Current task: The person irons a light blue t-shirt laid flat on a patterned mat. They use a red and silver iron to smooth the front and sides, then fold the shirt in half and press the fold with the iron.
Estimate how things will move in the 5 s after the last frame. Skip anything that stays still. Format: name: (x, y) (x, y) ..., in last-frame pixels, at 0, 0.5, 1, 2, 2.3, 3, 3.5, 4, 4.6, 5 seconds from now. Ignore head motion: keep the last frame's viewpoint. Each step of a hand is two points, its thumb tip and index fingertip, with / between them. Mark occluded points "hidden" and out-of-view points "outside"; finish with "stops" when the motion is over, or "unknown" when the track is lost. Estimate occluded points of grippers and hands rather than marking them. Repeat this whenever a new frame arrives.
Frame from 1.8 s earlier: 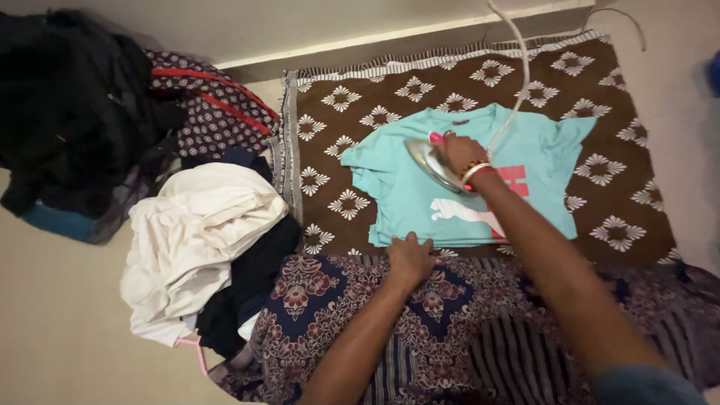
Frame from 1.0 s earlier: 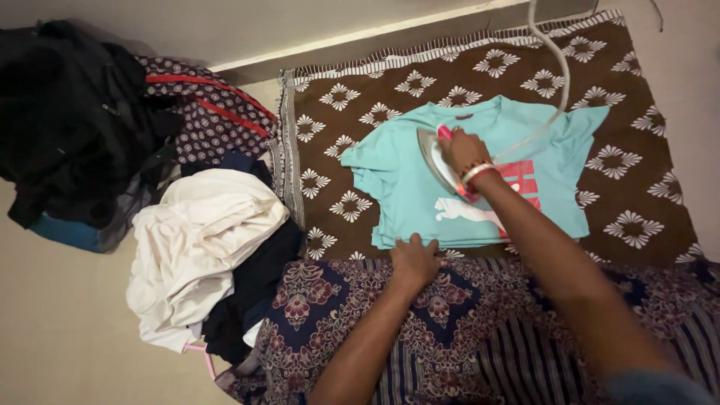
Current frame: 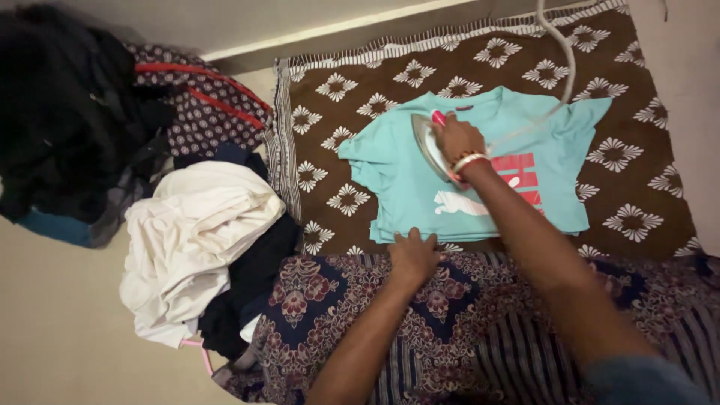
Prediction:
red and silver iron: (441, 150) (462, 181) (435, 173) (420, 202) (425, 217) (481, 157) (491, 147) (493, 146) (451, 161) (501, 144)
left hand: (443, 257)/(431, 238) (443, 259)/(435, 238) (443, 257)/(434, 239) (397, 227)/(384, 224) (364, 218)/(360, 208) (371, 210)/(379, 198) (372, 212)/(375, 201) (373, 211)/(382, 196) stops
right hand: (430, 125)/(447, 126) (452, 167)/(463, 158) (424, 159)/(438, 159) (413, 176)/(426, 187) (415, 191)/(431, 198) (486, 139)/(491, 140) (490, 126)/(494, 126) (495, 120)/(500, 129) (440, 139)/(448, 145) (503, 126)/(505, 129)

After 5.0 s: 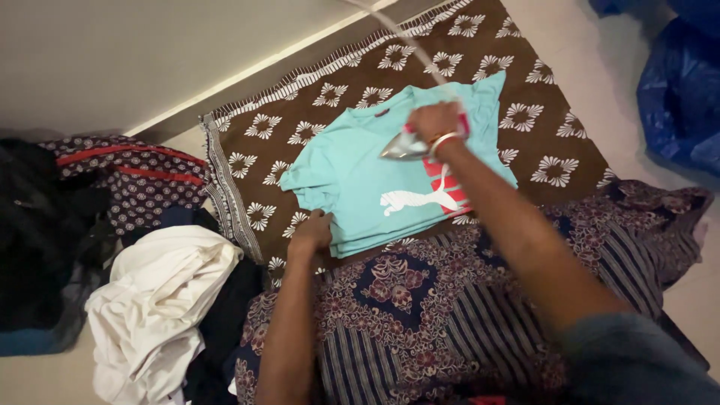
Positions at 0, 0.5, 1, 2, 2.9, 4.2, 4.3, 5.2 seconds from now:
red and silver iron: (422, 139) (485, 164) (478, 156) (454, 135) (448, 146) (444, 129) (448, 130) (447, 148)
right hand: (418, 123)/(421, 125) (489, 123)/(498, 141) (477, 143)/(486, 132) (453, 132)/(453, 113) (441, 134)/(443, 124) (435, 120)/(444, 116) (442, 118)/(447, 117) (441, 141)/(451, 134)

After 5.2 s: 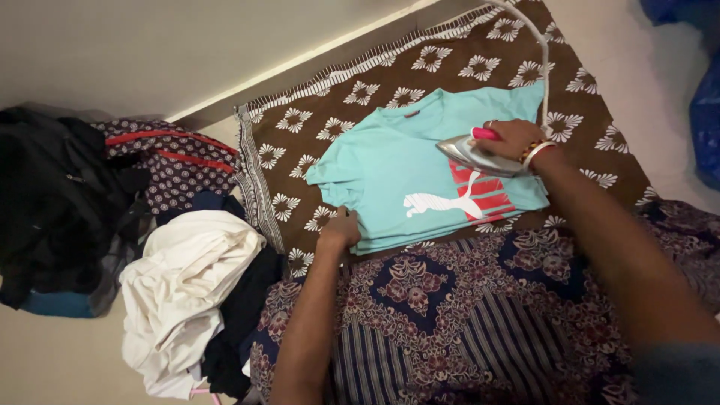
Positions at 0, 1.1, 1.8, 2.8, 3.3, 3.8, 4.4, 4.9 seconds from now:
red and silver iron: (481, 154) (490, 155) (479, 154) (487, 142) (459, 140) (423, 147) (393, 146) (391, 152)
right hand: (476, 147)/(486, 140) (484, 129)/(500, 133) (473, 136)/(484, 127) (487, 118)/(504, 119) (452, 128)/(468, 118) (412, 141)/(423, 126) (381, 139)/(396, 129) (380, 149)/(391, 135)

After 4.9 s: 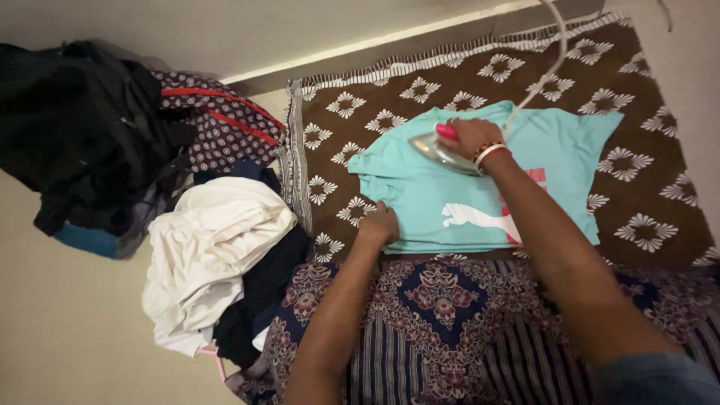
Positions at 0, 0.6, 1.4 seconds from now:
red and silver iron: (448, 150) (449, 139) (426, 142)
right hand: (437, 144)/(450, 132) (440, 126)/(459, 119) (416, 123)/(429, 118)

